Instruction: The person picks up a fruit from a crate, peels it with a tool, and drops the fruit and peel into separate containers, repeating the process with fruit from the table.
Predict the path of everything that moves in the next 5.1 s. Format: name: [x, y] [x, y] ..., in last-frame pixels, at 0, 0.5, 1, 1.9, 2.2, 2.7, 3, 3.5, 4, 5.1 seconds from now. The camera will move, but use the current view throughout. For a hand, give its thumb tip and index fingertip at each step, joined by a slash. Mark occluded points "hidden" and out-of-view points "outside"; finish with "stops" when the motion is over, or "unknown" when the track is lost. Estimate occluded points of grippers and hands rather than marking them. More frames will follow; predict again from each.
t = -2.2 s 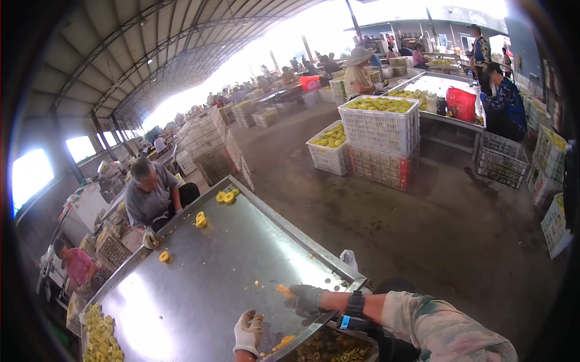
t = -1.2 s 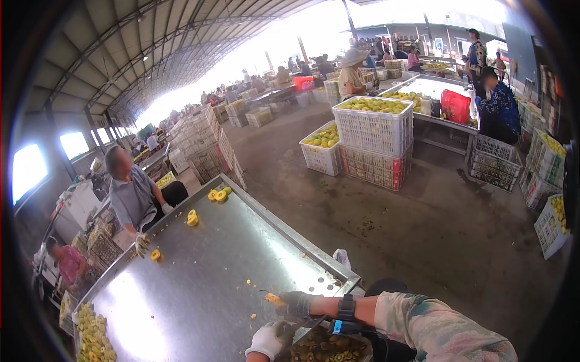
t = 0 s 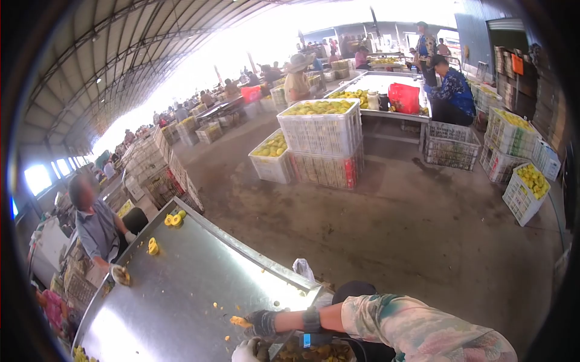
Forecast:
yellow-handled peeling tool: [239, 321] [243, 317] [239, 296] [238, 315] stops
right hand: [247, 334]/[245, 327] [247, 329]/[251, 324] [240, 310]/[245, 307] [242, 328]/[244, 322] [243, 328]/[245, 322] stops

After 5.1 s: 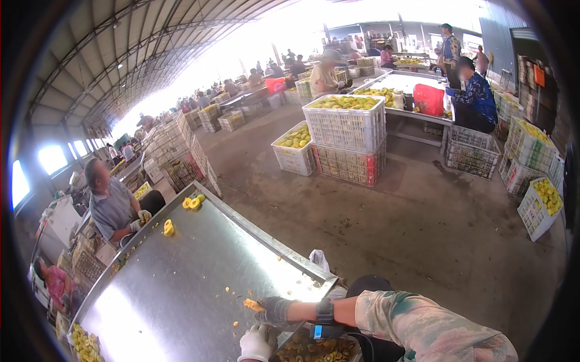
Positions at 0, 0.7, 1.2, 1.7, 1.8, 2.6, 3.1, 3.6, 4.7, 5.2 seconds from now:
right hand: [257, 318]/[257, 311] [255, 318]/[260, 312] [257, 318]/[257, 313] [256, 316]/[261, 314] [256, 317]/[260, 314] [257, 318]/[259, 314] [257, 318]/[259, 313] [256, 319]/[259, 312] [268, 324]/[262, 318] [262, 319]/[262, 317]

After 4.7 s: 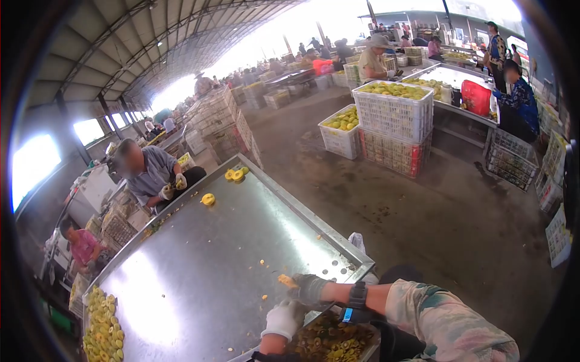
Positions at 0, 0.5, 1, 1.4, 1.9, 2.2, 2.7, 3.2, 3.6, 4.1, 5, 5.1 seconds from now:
right hand: [298, 301]/[293, 294] [293, 295]/[292, 293] [290, 296]/[293, 288] [291, 293]/[294, 286] [288, 293]/[291, 287] [288, 294]/[291, 288] [288, 294]/[291, 286] [288, 294]/[291, 287] [286, 296]/[286, 288] [280, 293]/[280, 291] [285, 298]/[286, 288] [285, 298]/[285, 287]

